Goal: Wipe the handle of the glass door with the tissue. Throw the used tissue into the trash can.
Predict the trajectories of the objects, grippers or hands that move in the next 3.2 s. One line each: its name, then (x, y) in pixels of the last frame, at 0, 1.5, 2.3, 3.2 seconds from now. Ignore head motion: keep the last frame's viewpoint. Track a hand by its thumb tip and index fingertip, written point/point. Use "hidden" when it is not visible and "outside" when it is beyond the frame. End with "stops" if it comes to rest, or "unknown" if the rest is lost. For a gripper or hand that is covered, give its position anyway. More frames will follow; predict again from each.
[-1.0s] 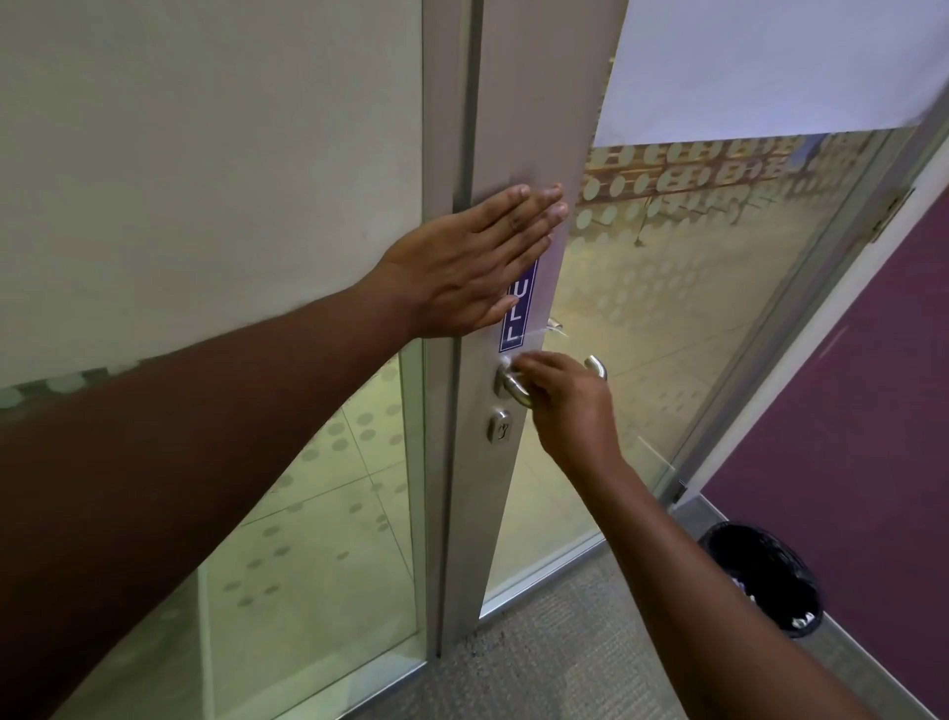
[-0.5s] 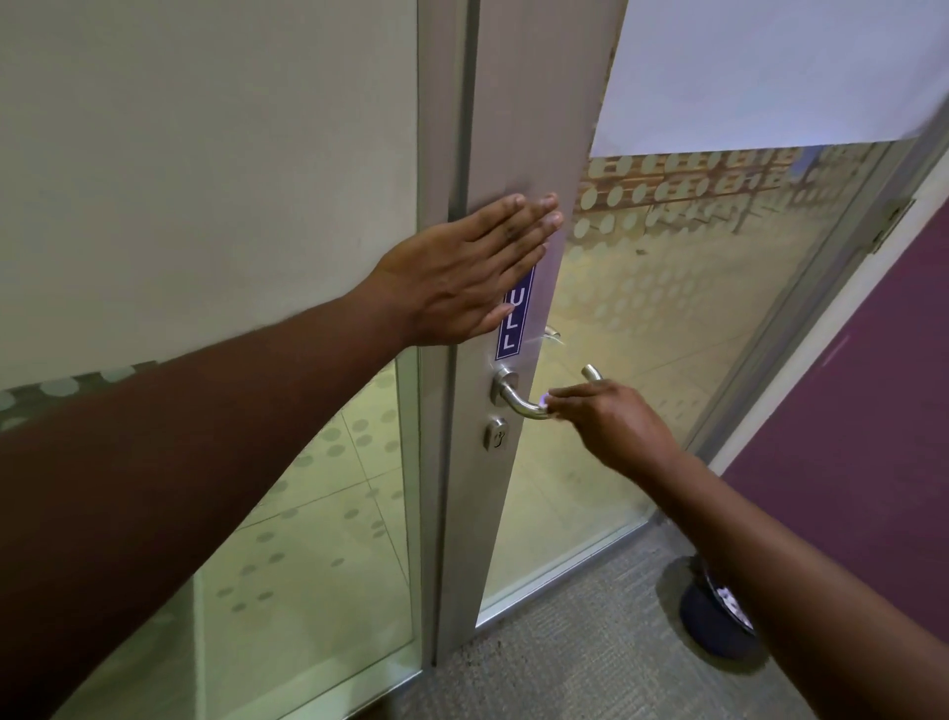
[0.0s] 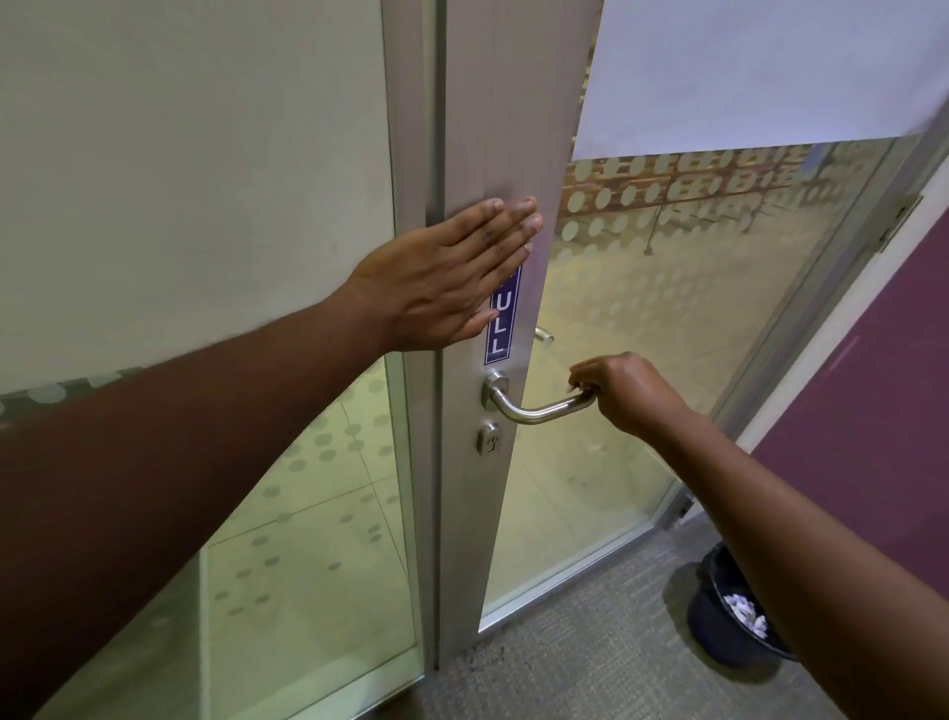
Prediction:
small crumpled tissue: hidden (626, 417) (791, 446) hidden
left hand: (508, 308)/(540, 224) (551, 341)/(573, 258) (775, 443)/(760, 389) (824, 458)/(805, 424)
right hand: (600, 387)/(572, 385) (631, 425)/(623, 409) (802, 439)/(792, 439) (907, 508)/(890, 506)

